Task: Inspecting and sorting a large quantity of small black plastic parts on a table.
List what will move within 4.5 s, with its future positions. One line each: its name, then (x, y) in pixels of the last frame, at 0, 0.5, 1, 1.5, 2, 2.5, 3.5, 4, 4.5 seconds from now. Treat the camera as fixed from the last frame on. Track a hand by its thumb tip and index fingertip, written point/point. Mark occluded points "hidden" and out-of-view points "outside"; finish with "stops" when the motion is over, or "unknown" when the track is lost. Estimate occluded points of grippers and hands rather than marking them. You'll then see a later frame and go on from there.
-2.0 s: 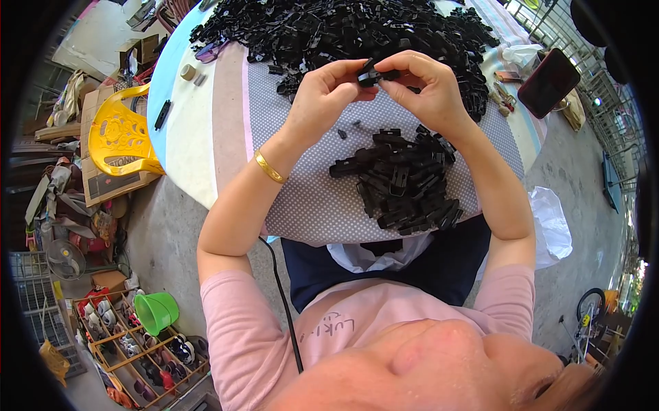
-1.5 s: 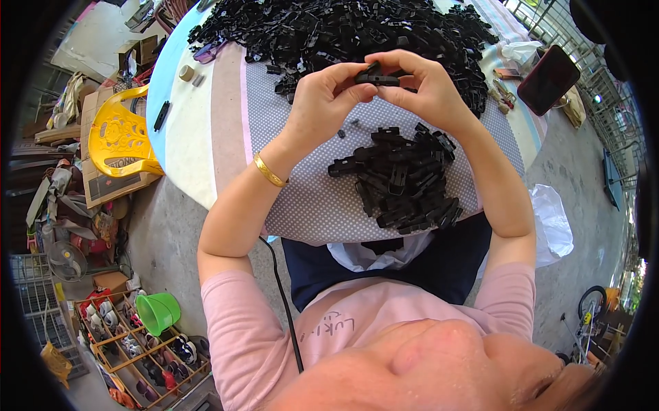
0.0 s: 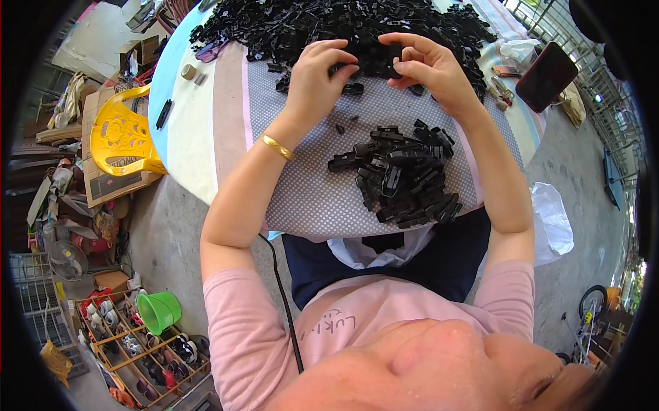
long black plastic part: (395, 68) (377, 77) (386, 71) (394, 85) (392, 78) (373, 73) (370, 83) hidden hidden
small black plastic clip: (338, 69) (361, 81) (368, 67) (376, 76) (374, 77) (365, 68) (364, 81) hidden hidden
left hand: (348, 68)/(351, 62) (349, 66)/(357, 68) (367, 84)/(363, 65) (369, 92)/(370, 72) (370, 91)/(372, 68) (355, 83)/(361, 62) (372, 94)/(371, 72) (337, 85)/(344, 73) (317, 57)/(319, 50)
right hand: (397, 65)/(385, 49) (373, 88)/(369, 72) (375, 80)/(374, 57) (380, 103)/(375, 65) (383, 95)/(380, 69) (370, 141)/(372, 126) (382, 83)/(380, 74) (385, 72)/(376, 60) (382, 81)/(366, 63)

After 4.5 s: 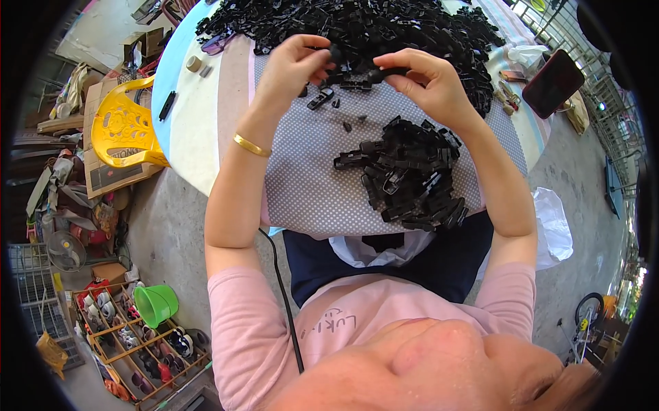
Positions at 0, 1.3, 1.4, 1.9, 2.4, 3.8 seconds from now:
long black plastic part: (385, 74) (399, 81) (398, 99) hidden hidden hidden
small black plastic clip: (335, 54) (387, 80) (391, 96) hidden hidden hidden
long black plastic part: hidden hidden hidden (363, 99) (390, 60) (401, 79)
small black plastic clip: hidden hidden hidden (316, 60) (333, 56) (376, 70)
left hand: (324, 53)/(326, 46) (382, 91)/(384, 80) (390, 114)/(398, 95) (325, 59)/(319, 48) (330, 55)/(336, 43) (369, 72)/(373, 64)
right hand: (389, 80)/(374, 61) (393, 98)/(384, 70) (401, 87)/(386, 69) (368, 107)/(362, 96) (388, 72)/(376, 51) (383, 83)/(388, 71)

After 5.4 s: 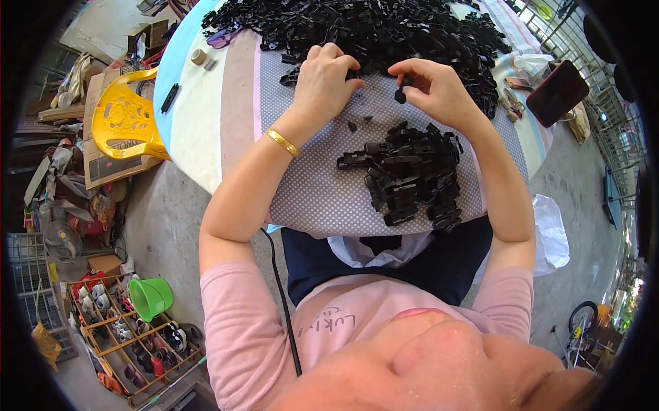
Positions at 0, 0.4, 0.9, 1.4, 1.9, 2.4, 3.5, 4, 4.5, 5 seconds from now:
long black plastic part: (402, 90) (400, 89) (392, 81) (387, 76) (396, 74) (400, 80) hidden hidden hidden hidden
small black plastic clip: (352, 75) (370, 66) (376, 67) (379, 75) (387, 72) (389, 79) hidden hidden hidden hidden
small black plastic clip: hidden hidden hidden hidden hidden hidden (327, 60) (362, 63) (378, 74) (372, 75)
small black plastic piece: hidden hidden hidden hidden hidden hidden (401, 72) (399, 71) (393, 97) (397, 99)
left hand: (358, 86)/(352, 67) (371, 73)/(372, 53) (380, 81)/(382, 55) (378, 86)/(383, 70) (381, 85)/(380, 53) (385, 91)/(382, 56) (339, 65)/(336, 50) (360, 69)/(365, 56) (371, 82)/(374, 50) (366, 78)/(379, 64)
right hand: (411, 90)/(393, 71) (408, 92)/(397, 82) (398, 84)/(386, 69) (392, 83)/(384, 67) (392, 84)/(388, 57) (400, 86)/(392, 64) (405, 77)/(395, 64) (405, 71)/(401, 63) (392, 89)/(393, 81) (393, 77)/(389, 71)

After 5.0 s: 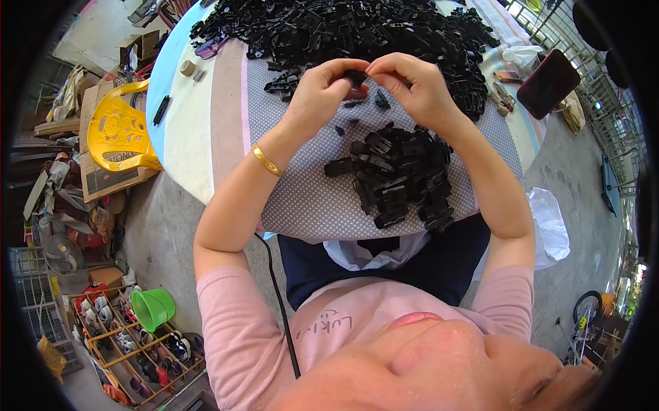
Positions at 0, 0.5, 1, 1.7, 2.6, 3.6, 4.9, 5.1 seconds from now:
small black plastic clip: (355, 77) (323, 68) (335, 67) (355, 66) (363, 69) hidden hidden hidden
long black plastic part: hidden hidden (341, 132) (374, 68) (376, 73) hidden hidden hidden
long black plastic part: hidden hidden hidden hidden hidden (395, 79) (361, 74) (367, 74)
left hand: (349, 80)/(362, 65) (314, 67)/(334, 54) (329, 64)/(331, 47) (343, 64)/(354, 53) (356, 78)/(351, 45) (366, 96)/(384, 82) (357, 83)/(355, 66) (359, 85)/(357, 60)
right hand: (376, 78)/(372, 71) (346, 133)/(332, 126) (339, 139)/(338, 126) (372, 75)/(368, 60) (365, 82)/(364, 53) (384, 88)/(393, 74) (369, 79)/(363, 69) (369, 80)/(365, 67)

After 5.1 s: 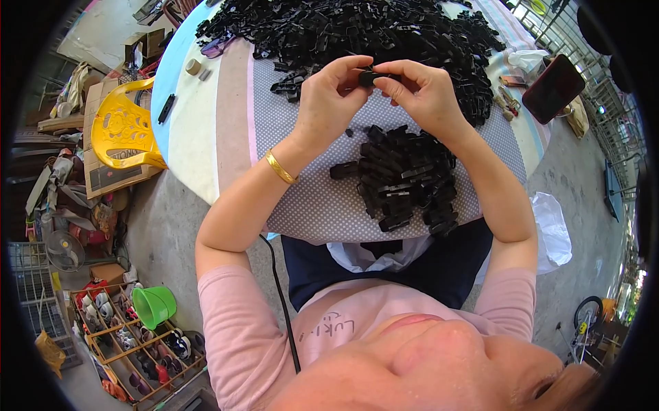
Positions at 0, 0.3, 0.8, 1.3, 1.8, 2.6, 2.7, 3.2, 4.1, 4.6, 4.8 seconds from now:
long black plastic part: (375, 77) (383, 75) (386, 72) (400, 129) hidden hidden hidden hidden hidden hidden hidden
small black plastic clip: (364, 76) (368, 72) (376, 72) (395, 126) hidden hidden hidden hidden hidden hidden hidden
long black plastic part: hidden hidden hidden (397, 90) (388, 89) (370, 75) (370, 74) (379, 73) (388, 79) (382, 78) (382, 75)
small black plastic clip: hidden hidden hidden hidden (352, 76) (359, 75) (358, 74) (368, 66) (371, 80) stops
left hand: (367, 87)/(365, 62) (367, 83)/(365, 54) (373, 87)/(368, 49) (389, 135)/(397, 117) (361, 80)/(352, 67) (367, 85)/(366, 84) (367, 84)/(367, 81) (361, 74)/(368, 64) (363, 75)/(370, 68) (354, 72)/(365, 74) (355, 71)/(367, 72)
right hand: (377, 83)/(373, 69) (380, 84)/(376, 62) (384, 86)/(380, 64) (392, 76)/(392, 63) (391, 90)/(383, 75) (380, 87)/(372, 69) (379, 87)/(372, 68) (378, 87)/(378, 57) (384, 89)/(373, 62) (385, 90)/(375, 61) (383, 87)/(378, 59)

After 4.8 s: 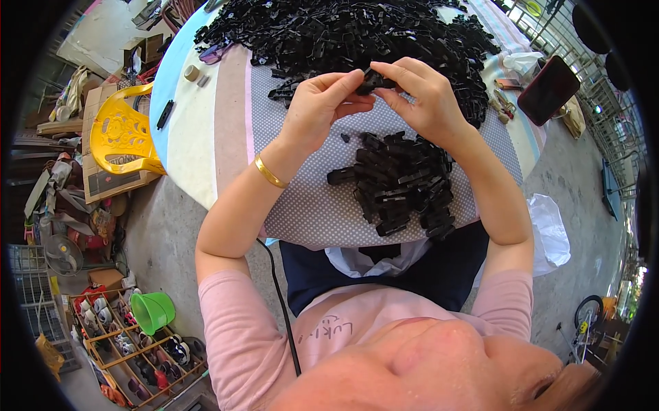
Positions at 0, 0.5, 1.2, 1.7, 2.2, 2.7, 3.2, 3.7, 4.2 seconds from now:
long black plastic part: (379, 81) (394, 88) hidden hidden hidden hidden hidden hidden hidden
long black plastic part: hidden hidden (413, 88) (386, 96) (375, 80) (369, 83) (371, 90) (383, 83) hidden
small black plastic clip: hidden hidden hidden (340, 81) (364, 72) (362, 82) (364, 89) (371, 82) hidden
left hand: (352, 78)/(364, 78) (372, 98)/(372, 80) (357, 105)/(362, 94) (341, 88)/(336, 69) (355, 77)/(363, 63) (357, 93)/(363, 68) (370, 99)/(370, 76) (369, 95)/(370, 58) (392, 146)/(402, 132)
right hand: (380, 93)/(375, 65) (383, 102)/(377, 73) (422, 88)/(414, 80) (396, 100)/(385, 93) (379, 88)/(372, 76) (378, 90)/(370, 84) (377, 96)/(377, 84) (381, 95)/(376, 73) (384, 93)/(382, 77)

